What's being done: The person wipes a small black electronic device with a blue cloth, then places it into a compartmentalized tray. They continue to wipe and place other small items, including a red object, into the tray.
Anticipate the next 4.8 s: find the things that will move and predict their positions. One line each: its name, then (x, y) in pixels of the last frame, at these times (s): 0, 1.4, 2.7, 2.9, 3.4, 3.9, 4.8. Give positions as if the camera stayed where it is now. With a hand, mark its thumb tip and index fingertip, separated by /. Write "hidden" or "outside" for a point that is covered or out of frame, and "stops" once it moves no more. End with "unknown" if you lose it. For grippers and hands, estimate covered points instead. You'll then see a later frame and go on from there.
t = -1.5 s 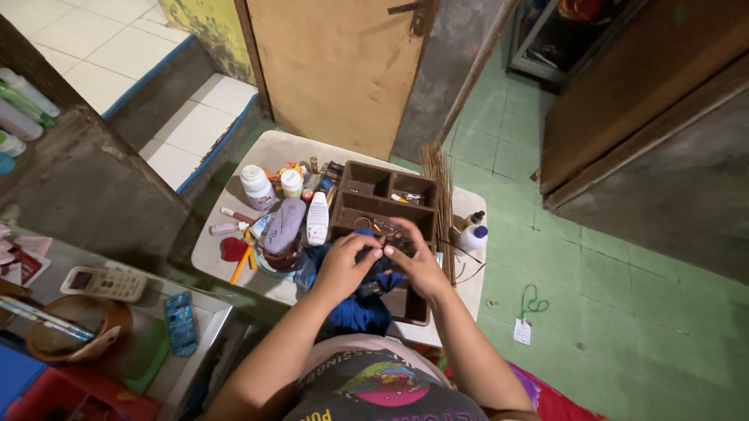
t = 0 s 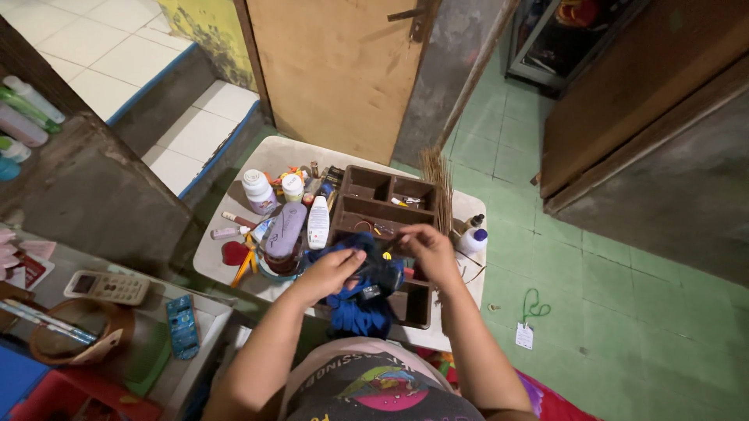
bunch of black hair ties: (377, 264) (367, 243) (395, 245) (397, 252) (375, 256) (360, 233) (356, 231)
left hand: (361, 252)/(365, 263) (365, 241)/(371, 229) (367, 244)/(377, 210) (399, 255)/(398, 227) (377, 267)/(374, 271) (356, 243)/(361, 235) (362, 236)/(361, 239)
right hand: (400, 240)/(398, 230) (372, 237)/(369, 223) (406, 245)/(405, 240) (400, 253)/(400, 232) (392, 251)/(392, 241) (387, 261)/(386, 238) (375, 269)/(373, 245)

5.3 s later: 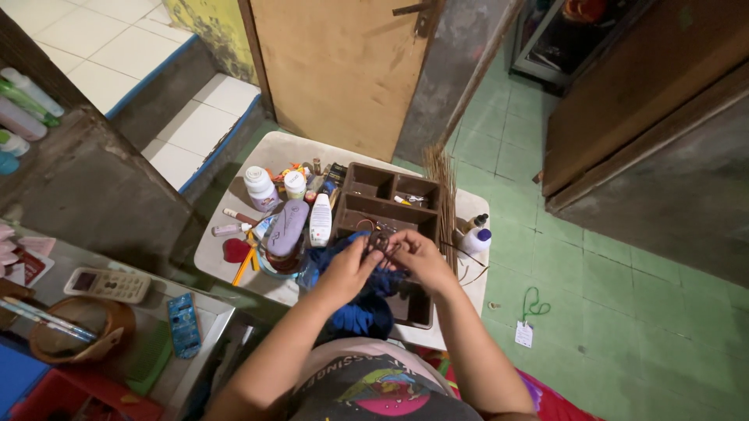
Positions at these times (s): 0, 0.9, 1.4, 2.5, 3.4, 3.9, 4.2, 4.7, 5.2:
bunch of black hair ties: (378, 242) (331, 224) (332, 244) (349, 239) (357, 240) (354, 241) (349, 236) (321, 223) (334, 220)
blue ruffled cloth: (362, 297) (362, 297) (362, 297) (373, 289) (375, 283) (368, 289) (367, 288) (368, 287) (374, 276)
left hand: (383, 253)/(375, 243) (347, 232)/(358, 235) (344, 250)/(352, 254) (360, 246)/(364, 252) (369, 246)/(370, 254) (365, 240)/(365, 248) (364, 234)/(365, 245) (331, 219)/(344, 230) (347, 222)/(361, 239)
right hand: (389, 248)/(388, 242) (381, 251)/(377, 270) (383, 264)/(393, 265) (408, 282)/(412, 248) (404, 258)/(401, 232) (373, 274)/(375, 261) (368, 270)/(363, 254) (385, 276)/(384, 262) (403, 253)/(397, 250)

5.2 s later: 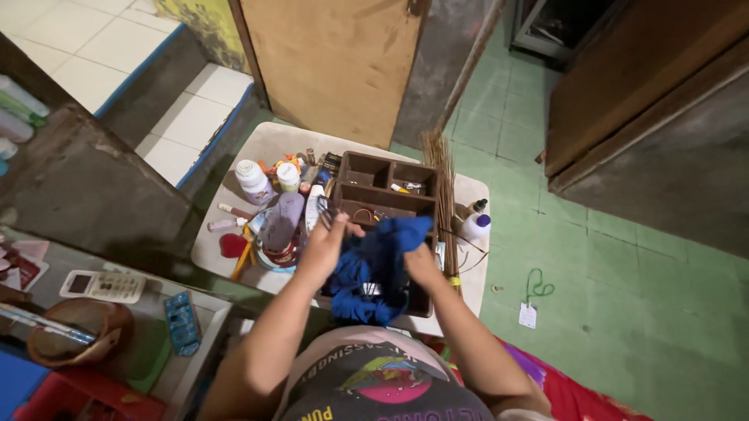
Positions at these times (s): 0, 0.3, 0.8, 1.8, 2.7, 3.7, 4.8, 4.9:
bunch of black hair ties: (328, 213) (319, 212) (258, 196) (274, 199) (311, 215) (349, 234) stops
blue ruffled cloth: (373, 267) (360, 279) (364, 278) (379, 274) (366, 288) stops
left hand: (340, 215)/(356, 231) (333, 214)/(356, 231) (274, 193)/(285, 197) (284, 204)/(296, 236) (325, 219)/(324, 226) (366, 247)/(358, 243) (360, 242)/(345, 241) (365, 247)/(349, 241)
right hand: (401, 242)/(395, 239) (365, 258)/(356, 244) (390, 266)/(385, 263) (423, 238)/(427, 237) (369, 251)/(364, 245) (353, 231)/(355, 224) (363, 237)/(361, 228) (362, 230)/(362, 220)

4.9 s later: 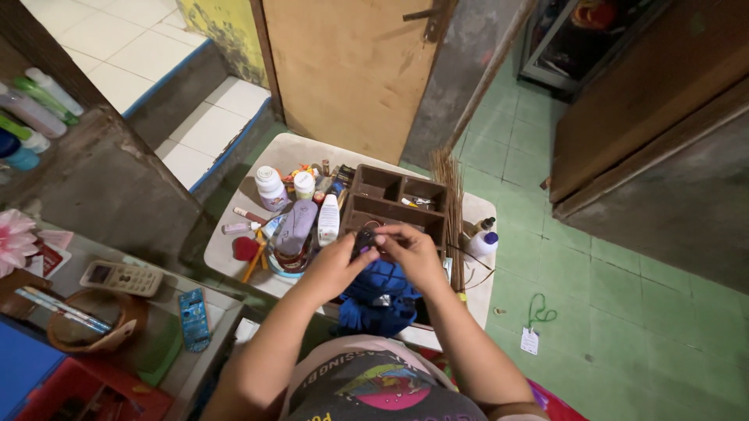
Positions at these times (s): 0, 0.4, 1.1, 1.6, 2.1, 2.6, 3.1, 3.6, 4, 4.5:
bunch of black hair ties: (364, 241) (362, 240) (349, 232) (366, 239) (345, 227) (353, 234) (363, 237) (337, 227) (343, 230) (358, 239)
left hand: (380, 252)/(363, 247) (380, 246)/(367, 240) (361, 238)/(352, 242) (380, 245)/(369, 238) (365, 228)/(366, 240) (370, 239)/(358, 234) (383, 249)/(371, 237) (359, 229)/(359, 225) (364, 235)/(363, 230) (375, 240)/(368, 242)
right hand: (376, 237)/(376, 227) (368, 234)/(370, 224) (390, 253)/(386, 246) (379, 230)/(376, 221) (375, 249)/(373, 236) (384, 251)/(380, 247) (382, 237)/(378, 230) (366, 268)/(364, 247) (390, 243)/(383, 243) (380, 247)/(373, 240)

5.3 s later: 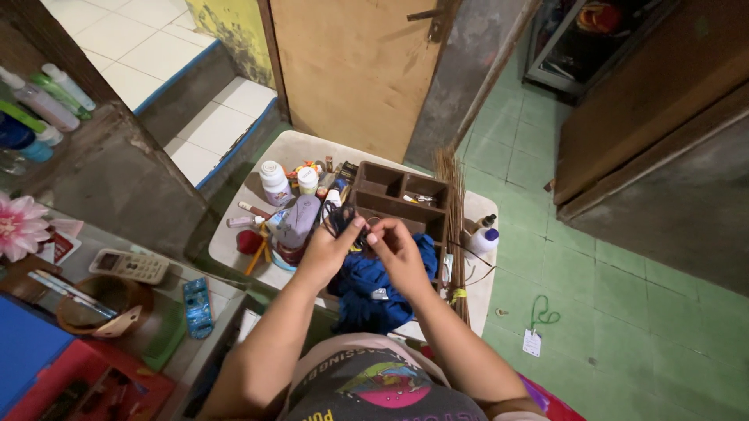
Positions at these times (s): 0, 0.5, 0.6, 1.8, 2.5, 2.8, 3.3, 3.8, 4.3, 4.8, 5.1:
bunch of black hair ties: (337, 219) (324, 218) (323, 217) (296, 206) (343, 219) (347, 218) (330, 213) (346, 247) (366, 250) (346, 233) (335, 221)
left hand: (361, 219)/(363, 220) (344, 213)/(352, 218) (343, 214)/(351, 219) (308, 193)/(318, 214) (363, 218)/(368, 222) (367, 216)/(372, 220) (354, 211)/(351, 222) (358, 260)/(354, 253) (381, 261)/(379, 255) (363, 231)/(362, 245) (353, 222)/(352, 241)
right hand: (365, 238)/(371, 231) (383, 244)/(385, 216) (383, 247)/(383, 213) (386, 257)/(384, 260) (372, 231)/(370, 226) (371, 228)/(380, 220) (354, 276)/(353, 280) (373, 256)/(365, 258) (376, 245)/(375, 235) (369, 276)/(364, 275) (377, 270)/(372, 269)

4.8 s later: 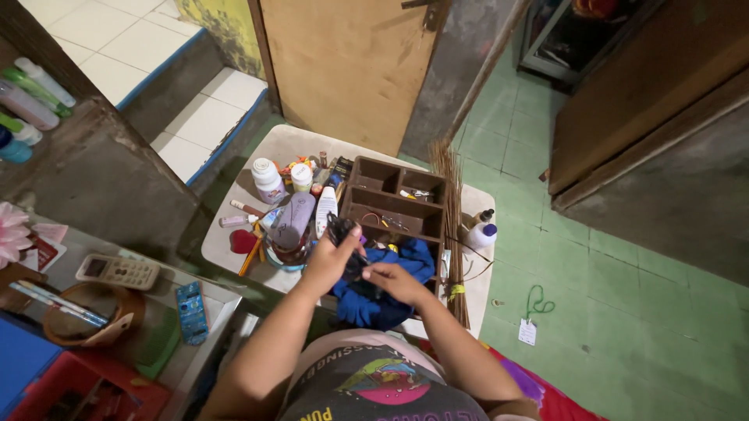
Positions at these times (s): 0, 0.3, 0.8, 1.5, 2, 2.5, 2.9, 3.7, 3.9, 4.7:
bunch of black hair ties: (341, 232) (329, 219) (356, 240) (359, 236) (368, 239) (370, 248) (366, 233) (376, 242) (373, 238) (392, 252)
left hand: (358, 229)/(358, 243) (347, 220)/(347, 240) (374, 245)/(369, 247) (374, 241)/(376, 237) (382, 258)/(382, 236) (382, 262)/(379, 213) (381, 237)/(377, 226) (391, 253)/(390, 242) (391, 253)/(382, 212) (398, 240)/(389, 236)
right hand: (365, 273)/(359, 273) (373, 267)/(368, 266) (380, 253)/(374, 251) (380, 237)/(376, 235) (382, 242)/(380, 238) (375, 244)/(364, 233) (381, 244)/(389, 210) (360, 271)/(353, 261) (362, 270)/(355, 263) (375, 265)/(374, 275)

